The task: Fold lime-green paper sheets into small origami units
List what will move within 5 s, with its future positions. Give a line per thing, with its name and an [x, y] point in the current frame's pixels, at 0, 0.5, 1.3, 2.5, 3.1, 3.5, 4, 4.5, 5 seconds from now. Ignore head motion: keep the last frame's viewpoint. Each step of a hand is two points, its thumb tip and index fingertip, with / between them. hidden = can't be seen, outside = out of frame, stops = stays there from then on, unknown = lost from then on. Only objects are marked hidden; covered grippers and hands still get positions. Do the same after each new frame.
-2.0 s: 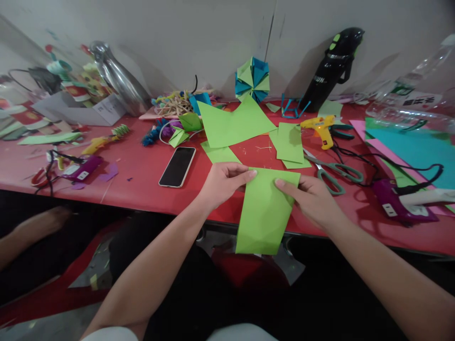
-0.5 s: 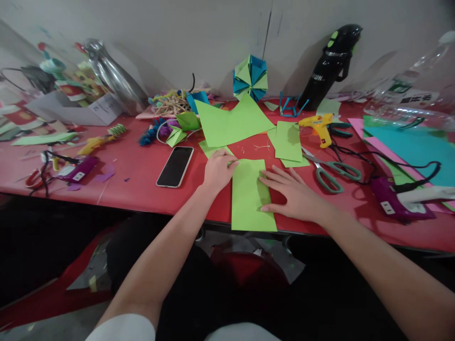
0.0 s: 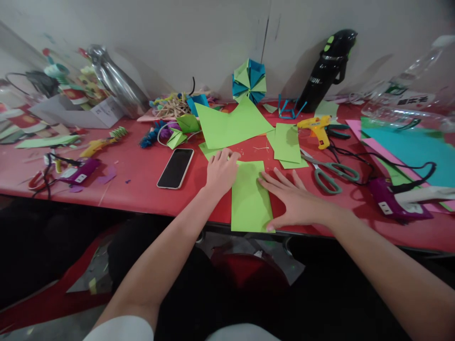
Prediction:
folded lime-green paper sheet: [250, 195] [249, 197] [251, 200] [249, 196] [270, 201] [273, 206] [260, 203] [277, 192] [272, 197]
left hand: [234, 163]/[240, 159] [254, 179]/[262, 172] [266, 184]/[268, 169] [267, 181]/[266, 167] [268, 183]/[262, 184] [271, 185]/[269, 183] [262, 177]/[267, 173] [273, 182]/[266, 178] [264, 174]/[263, 166]
right hand: [269, 228]/[258, 179] [267, 227]/[258, 178] [273, 275]/[260, 210] [274, 223]/[263, 221] [304, 167]/[287, 169] [293, 180]/[286, 170] [282, 193]/[269, 177] [289, 174]/[289, 167] [286, 180]/[278, 169]

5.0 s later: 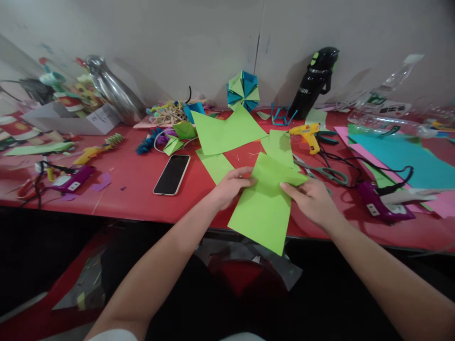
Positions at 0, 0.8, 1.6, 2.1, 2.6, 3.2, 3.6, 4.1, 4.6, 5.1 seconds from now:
folded lime-green paper sheet: [267, 202] [253, 210] [255, 209] [255, 210] [255, 210] [255, 211] [255, 209] [256, 209] [252, 202] [253, 197]
left hand: [258, 180]/[257, 171] [267, 201]/[261, 194] [264, 199]/[263, 196] [261, 196]/[263, 197] [259, 198]/[263, 194] [253, 202]/[264, 191] [260, 195]/[262, 192] [258, 194]/[262, 190] [250, 186]/[253, 182] [247, 181]/[249, 176]
right hand: [280, 185]/[272, 174] [266, 198]/[262, 184] [267, 194]/[266, 195] [265, 196]/[265, 194] [269, 189]/[272, 197] [269, 190]/[271, 194] [268, 190]/[271, 194] [266, 190]/[270, 192] [266, 195]/[270, 194] [269, 203]/[268, 193]

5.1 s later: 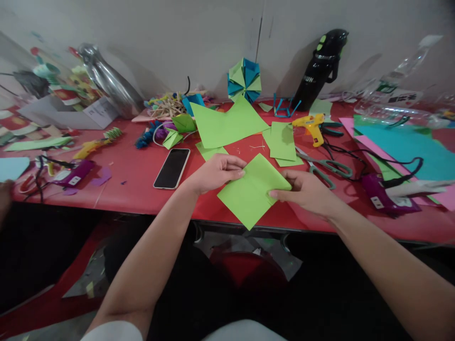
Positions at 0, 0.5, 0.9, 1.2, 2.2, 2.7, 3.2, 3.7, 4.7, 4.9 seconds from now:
folded lime-green paper sheet: [254, 190] [254, 195] [261, 211] [261, 213] [255, 198] [251, 177] [265, 172] [277, 184] [269, 189] [268, 190]
left hand: [248, 174]/[250, 170] [249, 178]/[254, 172] [258, 192]/[265, 187] [258, 193]/[265, 187] [248, 180]/[252, 174] [241, 167]/[240, 160] [251, 177]/[253, 172] [267, 185]/[267, 177] [260, 180]/[266, 173] [262, 180]/[264, 171]
right hand: [270, 196]/[269, 186] [269, 196]/[265, 184] [272, 181]/[272, 185] [273, 179]/[272, 181] [274, 183]/[293, 194] [287, 166]/[288, 169] [267, 193]/[254, 186] [274, 179]/[283, 179] [278, 177]/[278, 177] [279, 176]/[278, 177]

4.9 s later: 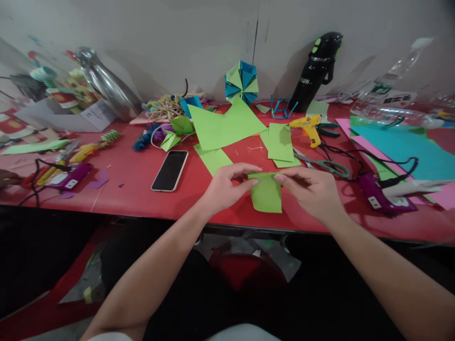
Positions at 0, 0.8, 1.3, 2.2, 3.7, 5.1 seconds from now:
folded lime-green paper sheet: [266, 191] [266, 184] [266, 184] [266, 183] [263, 186] [256, 175]
left hand: [260, 182]/[262, 172] [258, 177]/[253, 172] [254, 177]/[253, 176] [257, 185]/[254, 180] [266, 178]/[256, 190] [246, 188]/[250, 170]
right hand: [277, 178]/[276, 178] [287, 180]/[279, 174] [285, 181]/[279, 177] [287, 186]/[279, 178] [281, 170]/[279, 170] [277, 167]/[280, 158]

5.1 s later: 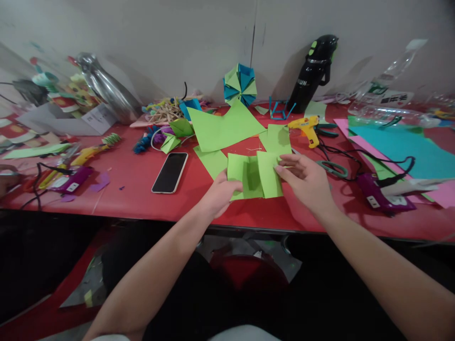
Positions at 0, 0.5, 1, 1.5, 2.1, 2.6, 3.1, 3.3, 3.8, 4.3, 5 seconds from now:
folded lime-green paper sheet: [255, 176] [260, 172] [258, 195] [254, 201] [253, 200] [257, 209] [259, 220] [258, 219] [256, 208] [253, 201] [257, 189]
left hand: [245, 189]/[249, 171] [252, 191]/[252, 169] [241, 157]/[250, 170] [255, 187]/[256, 175] [252, 181]/[257, 175] [256, 190]/[260, 183] [258, 199]/[261, 178] [256, 196]/[260, 178] [251, 190]/[257, 180] [249, 183]/[252, 175] [245, 181]/[248, 178]
right hand: [275, 168]/[278, 159] [271, 177]/[275, 154] [271, 194]/[260, 170] [266, 181]/[266, 174] [266, 183]/[267, 175] [264, 185]/[260, 182] [261, 185]/[261, 189] [261, 186]/[265, 189] [266, 188]/[279, 195] [270, 183]/[282, 190] [279, 177]/[279, 177]

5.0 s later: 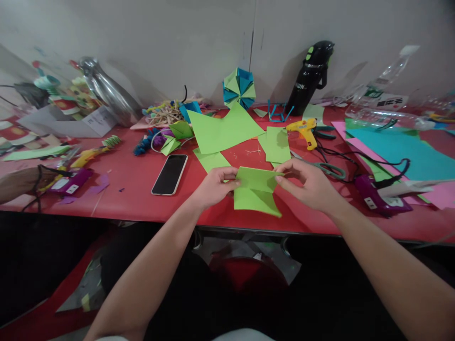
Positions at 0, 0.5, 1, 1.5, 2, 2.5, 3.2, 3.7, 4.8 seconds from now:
folded lime-green paper sheet: [256, 190] [260, 180] [264, 200] [256, 192] [259, 184] [256, 174] [253, 179] [262, 183] [256, 178]
left hand: [244, 182]/[247, 180] [246, 182]/[248, 175] [254, 186]/[255, 182] [253, 175]/[252, 176] [254, 176]/[243, 190] [249, 178]/[245, 176] [259, 188]/[251, 166] [257, 206]/[261, 170] [244, 188]/[244, 170]
right hand: [277, 179]/[278, 178] [268, 191]/[268, 190] [263, 185]/[266, 190] [266, 177]/[264, 180] [274, 171]/[273, 173] [273, 174]/[268, 167] [262, 184]/[266, 193] [257, 191]/[259, 182] [269, 188]/[275, 156]

